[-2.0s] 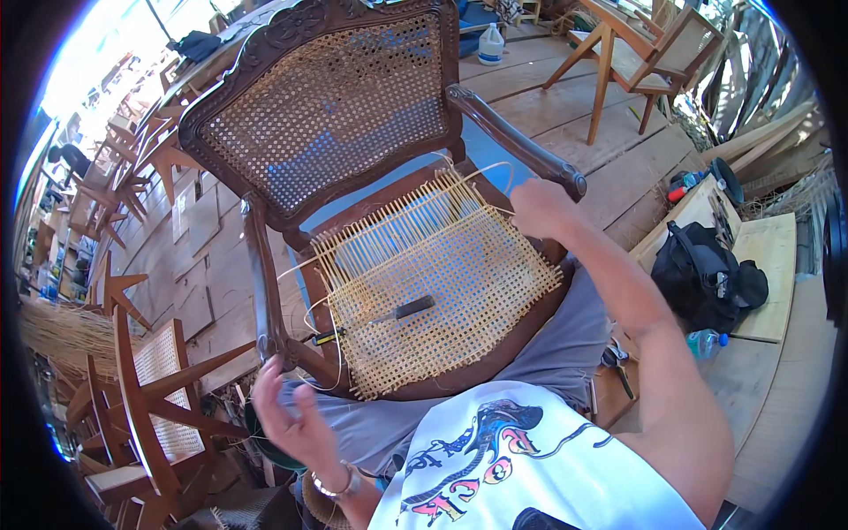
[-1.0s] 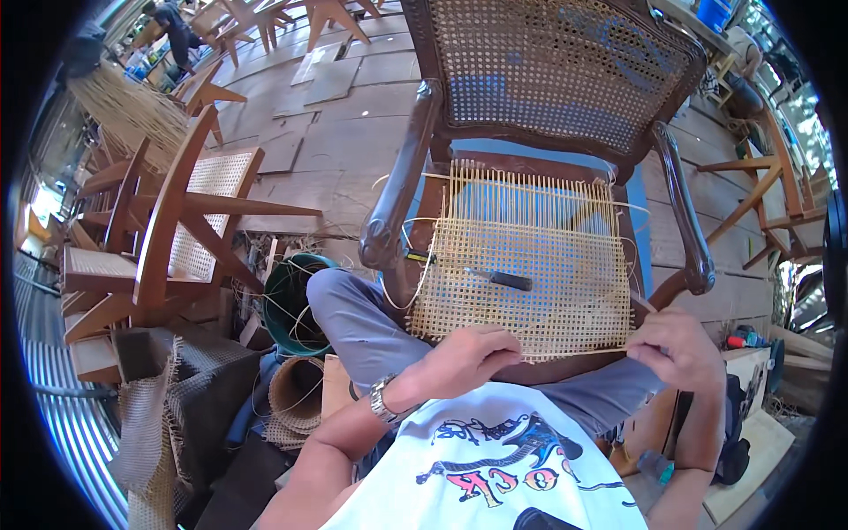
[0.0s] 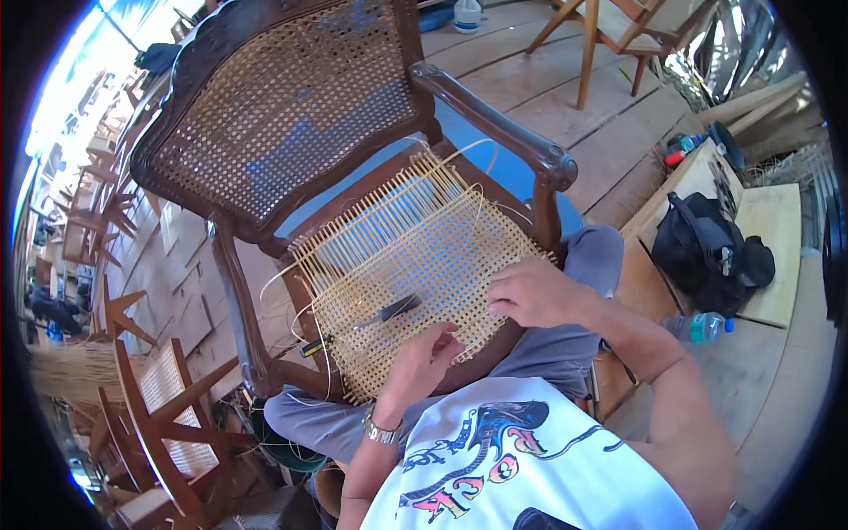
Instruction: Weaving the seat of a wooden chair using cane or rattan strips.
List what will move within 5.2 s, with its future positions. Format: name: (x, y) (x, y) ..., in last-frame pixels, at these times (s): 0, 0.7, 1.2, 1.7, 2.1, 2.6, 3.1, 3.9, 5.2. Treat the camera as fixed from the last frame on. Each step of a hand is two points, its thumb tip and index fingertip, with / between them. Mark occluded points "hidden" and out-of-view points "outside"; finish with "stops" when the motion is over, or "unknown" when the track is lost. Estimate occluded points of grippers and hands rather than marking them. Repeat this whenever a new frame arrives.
black-handled knife: (391, 311) (391, 311) (378, 330) (582, 242) (518, 201) (470, 174) (491, 181) (502, 184) (505, 245)
long cane strand: (477, 325) (458, 322) (362, 306) (342, 275) (430, 218) (456, 209) (465, 216) (464, 206) (466, 208)
left hand: (456, 345)/(455, 336) (432, 361)/(435, 358) (360, 326)/(363, 319) (324, 281)/(325, 281) (414, 236)/(409, 244) (436, 214)/(429, 220) (445, 209)/(440, 213) (449, 202)/(444, 208) (449, 201)/(442, 206)
right hand: (494, 310)/(497, 307) (472, 278)/(476, 277) (387, 317)/(387, 317) (553, 269)/(554, 246) (547, 156)/(543, 151) (479, 159)/(477, 165) (489, 176)/(490, 169) (478, 176)/(477, 170) (479, 172)/(472, 167)

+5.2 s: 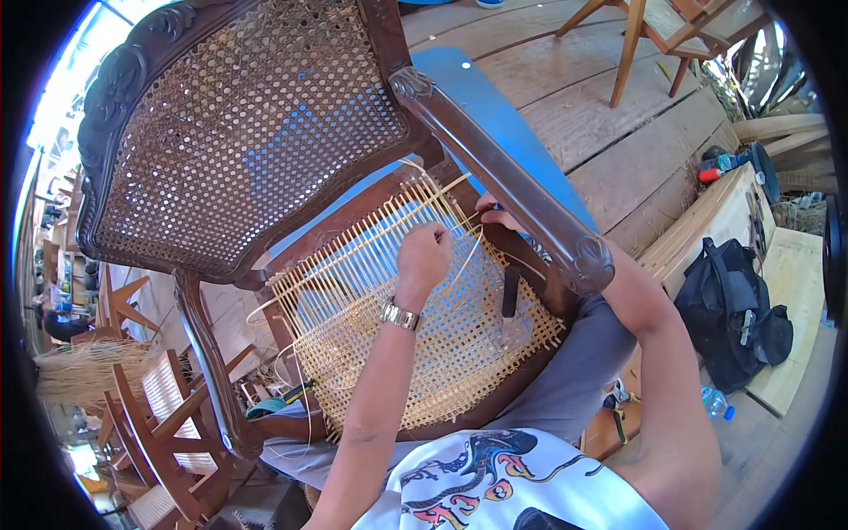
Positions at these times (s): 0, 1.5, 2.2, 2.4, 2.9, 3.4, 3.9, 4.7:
long cane strand: (468, 245) (540, 201) (465, 227) (468, 225) (536, 202) (554, 203) (496, 254) (515, 231)
left hand: (449, 234)/(440, 237) (464, 252)/(451, 247) (453, 244)/(438, 251) (471, 236)/(466, 237) (467, 234)/(458, 228) (464, 233)/(461, 199) (462, 249)/(458, 207) (499, 263)/(487, 214)
right hand: (488, 204)/(480, 193) (569, 193)/(575, 198) (509, 214)/(512, 211) (517, 208)/(529, 209) (551, 200)/(565, 205) (595, 196)/(602, 197) (511, 225)/(504, 215) (553, 229)/(553, 233)

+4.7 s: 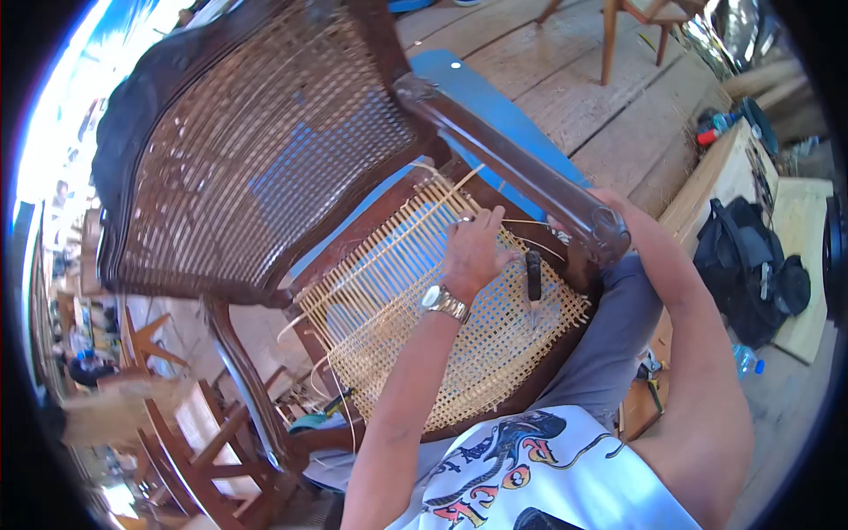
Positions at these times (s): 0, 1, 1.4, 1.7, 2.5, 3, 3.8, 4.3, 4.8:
dark wooden armchair with cane seat: (371, 238) (371, 238) (369, 270) (379, 277) (312, 242) stops
long cane strand: (527, 223) (510, 213) (510, 213) (510, 213) hidden hidden hidden hidden hidden
metal hammer: hidden hidden hidden hidden hidden (628, 407) (628, 407) (649, 349) (663, 348)
left hand: (517, 256)/(498, 209) (226, 357)/(259, 327) (219, 376)/(248, 331) (212, 385)/(243, 339) (330, 488)/(332, 475) (502, 442)/(496, 420) (336, 500)/(354, 496) (357, 405)/(341, 388) (305, 344)/(304, 343)
right hand: (565, 215)/(565, 218) (535, 133)/(509, 147) (542, 144)/(516, 139) (564, 159)/(532, 157) (695, 288)/(690, 276) (650, 372)/(653, 375) (626, 391)/(624, 375) (641, 349)/(644, 349) (718, 296)/(695, 298)

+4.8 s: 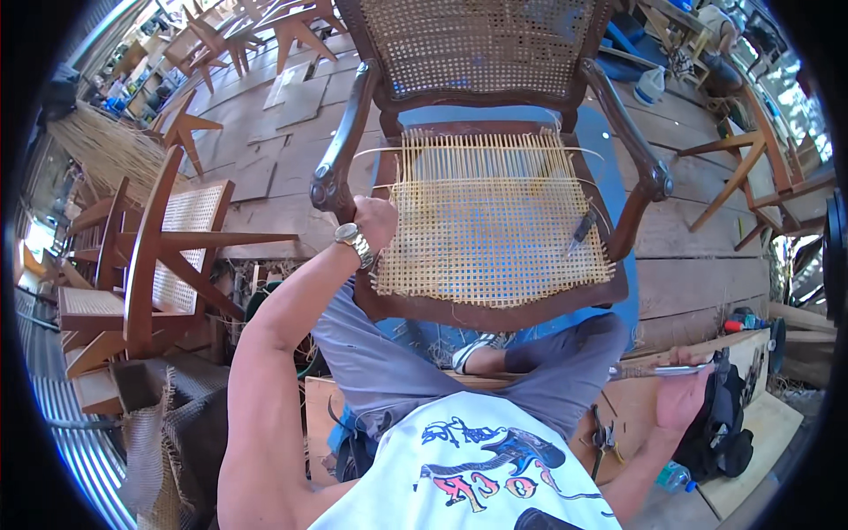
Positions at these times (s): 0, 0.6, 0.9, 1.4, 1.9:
metal hammer: (669, 371) (612, 399) (628, 379) (708, 290) (676, 188)
yellow and black screwdriver: (396, 257) (388, 244) (385, 237) hidden hidden
left hand: (389, 217)/(387, 217) (385, 240)/(386, 240) (362, 269)/(361, 254) (408, 243)/(404, 240) (419, 260)/(409, 252)
right hand: (708, 368)/(695, 359) (622, 421)/(623, 401) (660, 391)/(641, 385) (691, 293)/(684, 288) (651, 174)/(658, 174)

